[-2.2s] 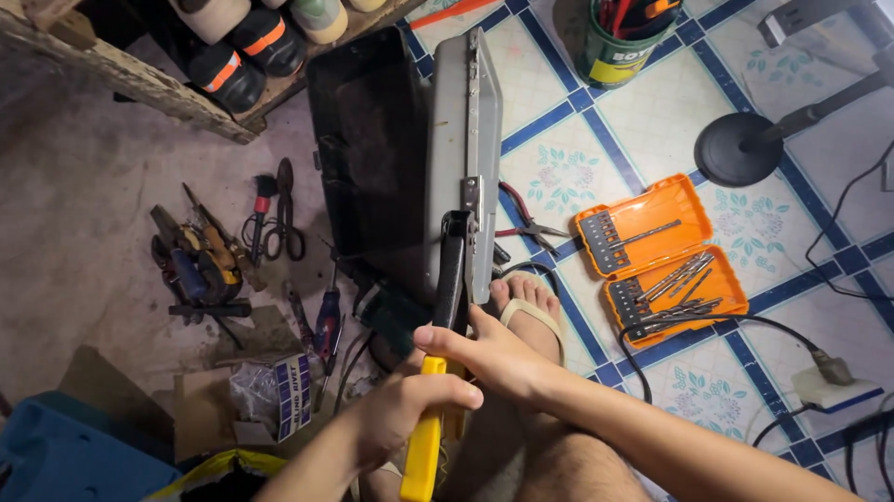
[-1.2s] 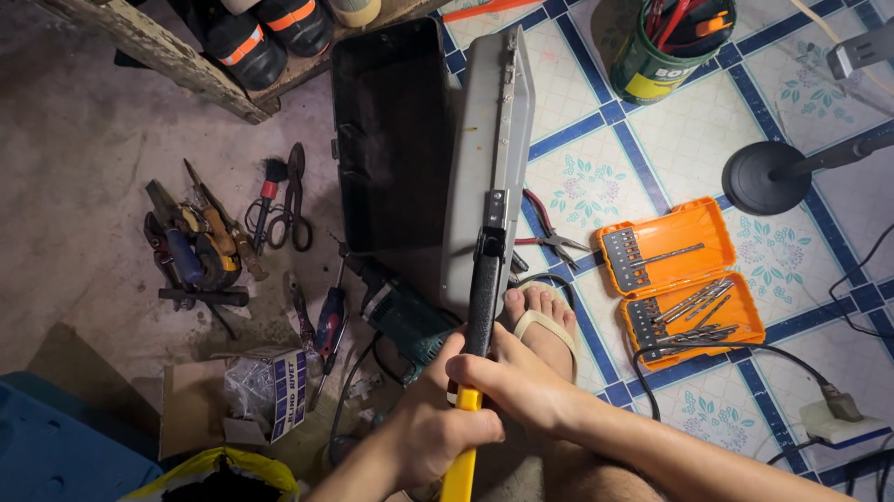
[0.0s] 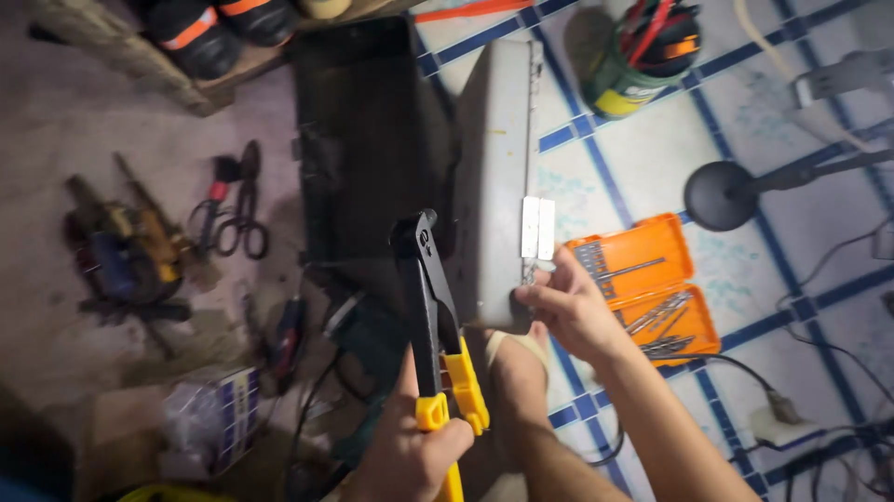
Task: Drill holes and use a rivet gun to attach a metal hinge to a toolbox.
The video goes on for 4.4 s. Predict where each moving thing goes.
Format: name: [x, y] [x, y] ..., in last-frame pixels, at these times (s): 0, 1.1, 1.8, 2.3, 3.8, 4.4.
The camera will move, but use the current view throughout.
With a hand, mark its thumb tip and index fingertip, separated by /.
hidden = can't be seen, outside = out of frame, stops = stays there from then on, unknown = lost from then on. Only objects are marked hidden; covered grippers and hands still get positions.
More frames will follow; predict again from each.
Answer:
gray toolbox lid with metal hinge: [499, 181] [500, 171] [613, 132] [647, 140] [612, 178] [545, 156]
rivet gun with yellow handles: [439, 356] [456, 343] [496, 301] [544, 277] [503, 223] [503, 223]
left hand: [459, 425]/[456, 328] [486, 405]/[457, 319] [518, 346]/[520, 307] [539, 304]/[559, 269] [609, 238]/[527, 147] [493, 250]/[471, 215]
right hand: [523, 290]/[525, 240] [523, 268]/[523, 239] [609, 251]/[637, 195] [679, 276]/[704, 215] [635, 366]/[680, 236] [580, 291]/[589, 228]

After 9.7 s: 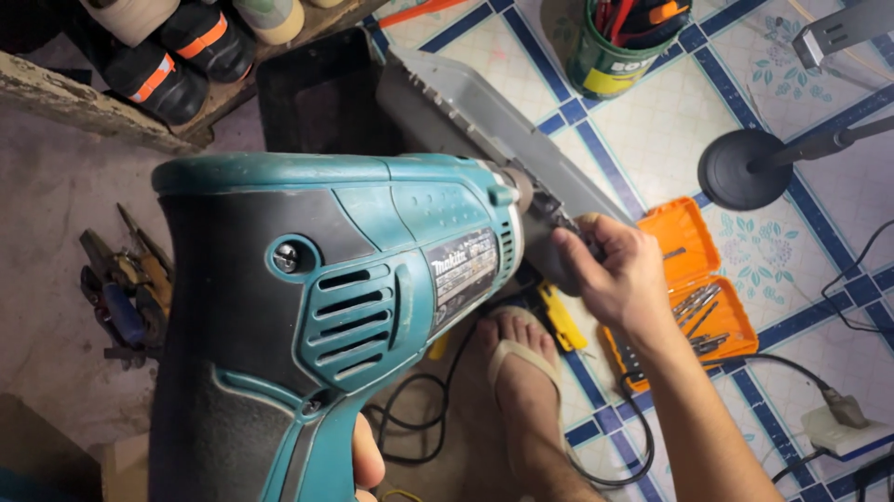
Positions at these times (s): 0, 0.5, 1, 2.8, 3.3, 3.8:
gray toolbox lid with metal hinge: [500, 146] [505, 139] [509, 143] [507, 183] [494, 177] [547, 222]
teal corded electric drill: hidden hidden [361, 275] hidden [298, 398] [418, 348]

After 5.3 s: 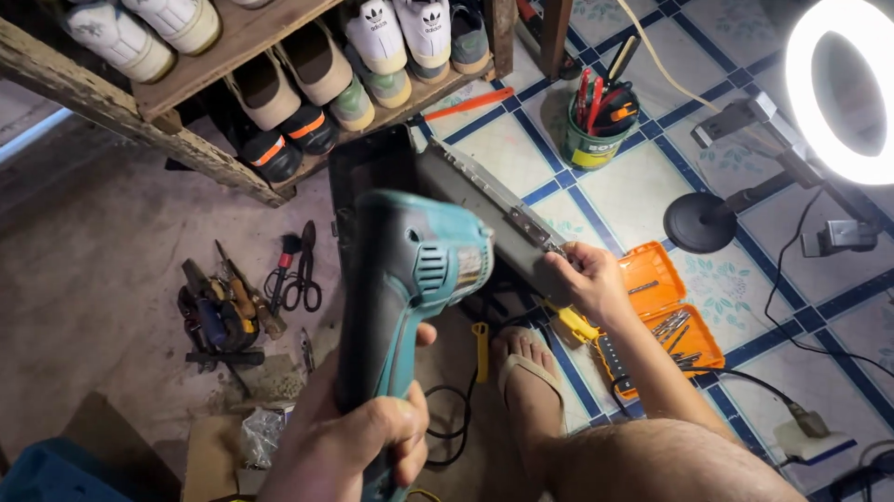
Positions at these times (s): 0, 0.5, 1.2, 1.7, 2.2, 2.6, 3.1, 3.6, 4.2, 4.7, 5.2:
gray toolbox lid with metal hinge: [500, 216] [532, 242] [534, 236] [526, 231] [516, 219] [501, 213] [530, 203] [599, 172] [632, 184] [642, 199] [637, 198]
teal corded electric drill: [416, 272] [446, 242] [461, 241] [448, 255] [426, 250] [389, 285] [392, 283] [482, 211] [512, 174] stops
left hand: [413, 411]/[421, 338] [443, 383]/[459, 317] [452, 361]/[467, 324] [441, 367]/[454, 326] [411, 379]/[434, 326] [395, 435]/[389, 351] [406, 381]/[370, 323] [470, 290]/[454, 234] [501, 231]/[494, 194] [508, 220]/[505, 186] [515, 215]/[512, 194]
right hand: [549, 258]/[558, 268] [547, 260]/[557, 270] [544, 263]/[550, 269] [541, 263]/[546, 269] [542, 259]/[549, 268] [555, 256]/[558, 262] [587, 241]/[581, 245] [666, 243]/[664, 242] [708, 277]/[708, 277] [770, 270]/[770, 270] unknown

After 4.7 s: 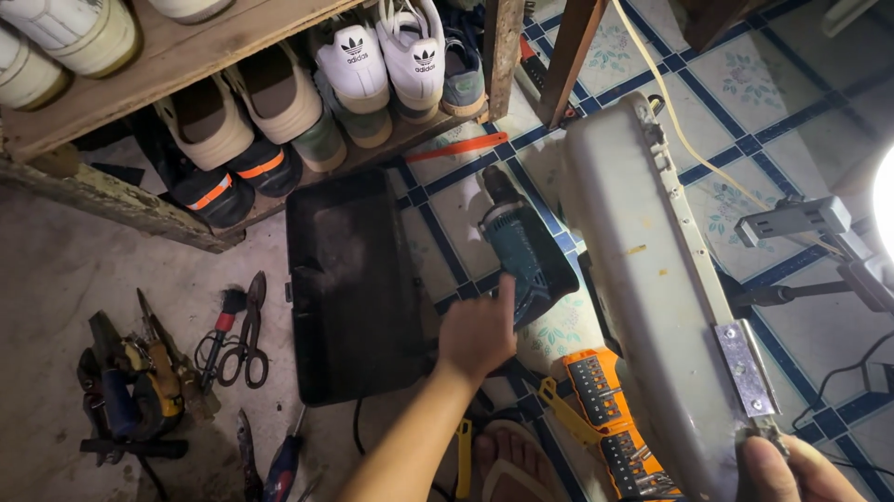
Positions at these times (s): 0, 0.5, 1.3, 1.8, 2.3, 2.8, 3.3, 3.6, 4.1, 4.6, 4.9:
gray toolbox lid with metal hinge: [664, 300] [661, 302] [656, 307] [512, 336] [332, 449] [326, 427] [489, 271] [511, 264] [519, 259] [556, 271] [541, 268]
rivet gun with yellow handles: [514, 393] [514, 393] [514, 393] [514, 393] [514, 393] [514, 393] [514, 393] [514, 393] [514, 393] [497, 374] [489, 381]
teal corded electric drill: [522, 254] [518, 253] [529, 261] [532, 277] stops
left hand: [504, 319]/[503, 276] [512, 307]/[509, 280] [510, 333]/[508, 289] [451, 382]/[411, 337] outside outside [491, 371]/[461, 334] [489, 366]/[477, 350] [512, 412]/[502, 392] [465, 408]/[449, 393] [461, 426]/[449, 408]

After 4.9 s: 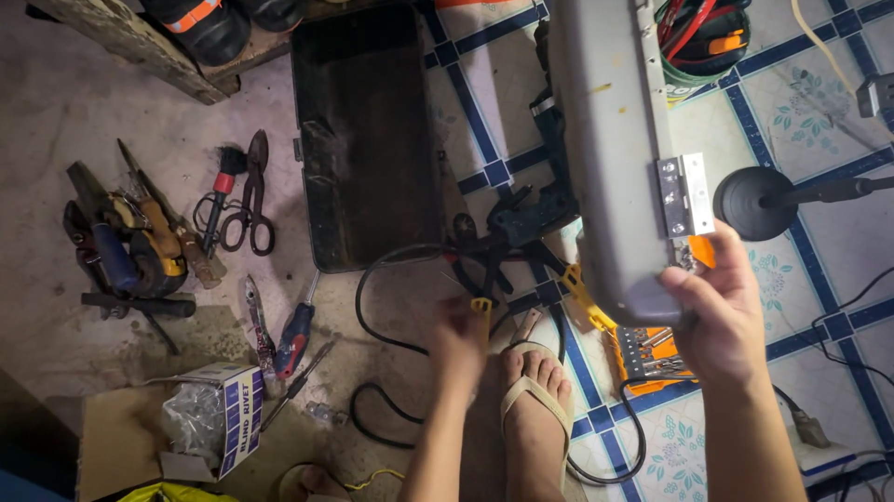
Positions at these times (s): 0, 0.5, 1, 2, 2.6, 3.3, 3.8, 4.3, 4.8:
gray toolbox lid with metal hinge: [617, 146] [644, 148] [594, 159] [472, 192] [524, 185] [512, 173] [515, 169] [511, 166] [509, 166]
rivet gun with yellow handles: [514, 276] [529, 294] [464, 366] hidden [397, 392] [406, 369] stops
left hand: [485, 315]/[471, 298] [506, 355]/[501, 366] [436, 446]/[413, 456] unknown
right hand: [670, 277]/[687, 218] [717, 262]/[739, 230] [665, 282]/[683, 234] [518, 282]/[529, 230] [582, 265]/[597, 216] [561, 263]/[579, 205] [567, 260]/[587, 204] [560, 262]/[582, 203] [558, 259]/[578, 203]

